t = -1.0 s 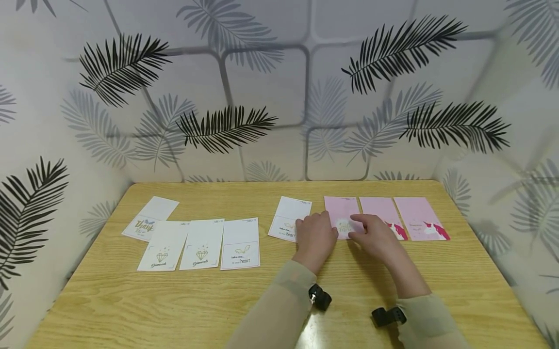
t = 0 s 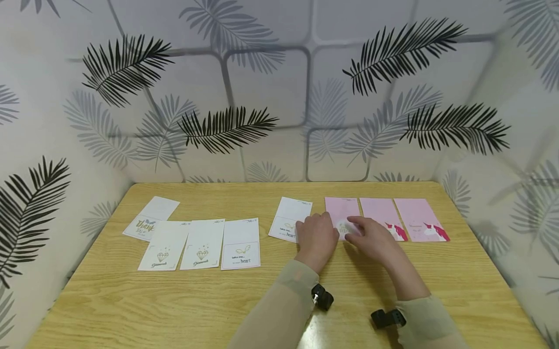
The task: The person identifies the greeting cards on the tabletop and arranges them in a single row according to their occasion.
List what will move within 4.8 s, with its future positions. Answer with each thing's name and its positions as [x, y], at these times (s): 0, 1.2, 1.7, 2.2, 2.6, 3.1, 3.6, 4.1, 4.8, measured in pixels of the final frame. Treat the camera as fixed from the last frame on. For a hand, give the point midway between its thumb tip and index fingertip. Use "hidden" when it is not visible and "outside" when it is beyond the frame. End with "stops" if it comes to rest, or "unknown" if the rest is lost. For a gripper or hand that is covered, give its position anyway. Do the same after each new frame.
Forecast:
left hand: [329, 223] [319, 215] [289, 210] [276, 213] [278, 216] [279, 220] stops
right hand: [343, 223] [344, 217] [331, 215] [314, 219] [307, 220] stops

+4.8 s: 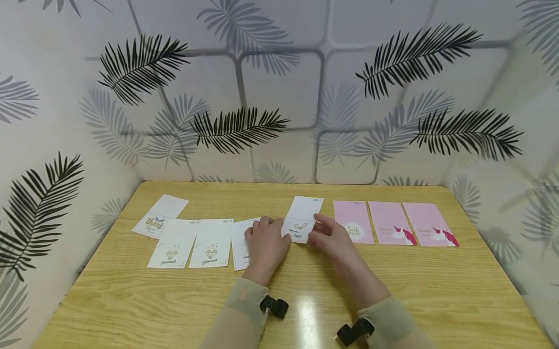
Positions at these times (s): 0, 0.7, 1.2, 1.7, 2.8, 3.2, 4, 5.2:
white card with heart lettering: [301, 219] [302, 215] [312, 212] [316, 213] [314, 217] stops
left hand: [287, 223] [289, 217] [296, 212] [300, 215] [300, 218] stops
right hand: [311, 220] [314, 215] [326, 212] [331, 216] [324, 227] [323, 230] stops

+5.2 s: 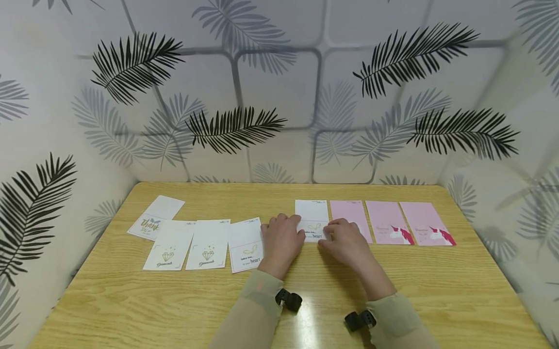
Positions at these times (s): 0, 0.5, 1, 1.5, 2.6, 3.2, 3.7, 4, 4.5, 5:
white card with heart lettering: [247, 244] [247, 244] [247, 244] [247, 244] [248, 244] [248, 245] [248, 246] [250, 244] [252, 241] [258, 229]
left hand: [301, 220] [300, 219] [279, 218] [248, 223] [239, 240] [239, 241] [239, 241] [239, 241] [241, 240] [247, 231]
right hand: [321, 232] [321, 228] [315, 220] [301, 224] [273, 235] [268, 236] [266, 238] [265, 242] [267, 240] [273, 230]

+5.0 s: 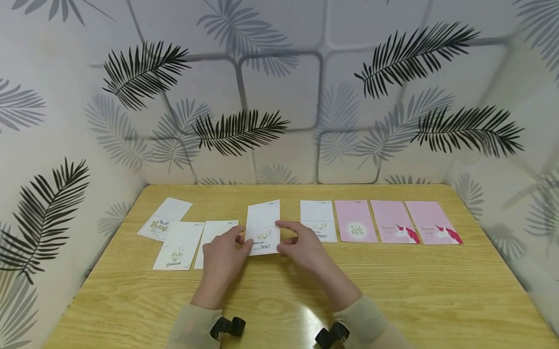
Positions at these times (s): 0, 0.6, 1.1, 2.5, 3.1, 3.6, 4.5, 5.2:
white card with heart lettering: [263, 228] [279, 215] [283, 215] [283, 219] stops
left hand: [252, 231] [268, 217] [273, 215] [274, 219] stops
right hand: [279, 230] [295, 221] [299, 222] [294, 230] [294, 231] [294, 231] [294, 230] [304, 228]

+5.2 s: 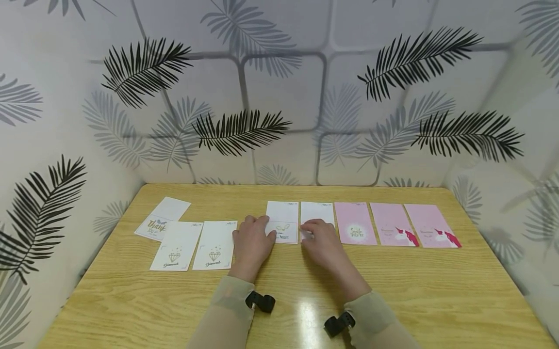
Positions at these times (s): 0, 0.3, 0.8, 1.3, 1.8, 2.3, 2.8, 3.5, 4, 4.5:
left hand: [274, 221] [274, 221] [273, 219] [258, 214] [224, 220] [209, 228] [207, 234] stops
right hand: [303, 229] [306, 231] [306, 230] [295, 223] [275, 226] [259, 230] [248, 233] [239, 235] [238, 236] [234, 239]

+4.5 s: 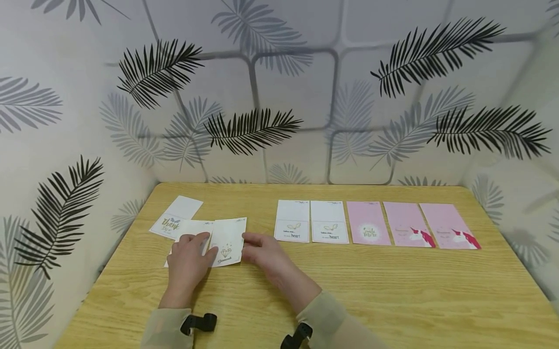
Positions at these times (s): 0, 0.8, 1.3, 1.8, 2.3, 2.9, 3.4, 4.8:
white card with gold diamond: [227, 241] [229, 236] [238, 226] [248, 215] [252, 212] [254, 214] [255, 215] [256, 218]
left hand: [219, 237] [219, 231] [228, 227] [236, 216] [243, 213] [246, 216] stops
right hand: [245, 238] [247, 235] [257, 227] [266, 219] [270, 218] [268, 220] [265, 224] [258, 230]

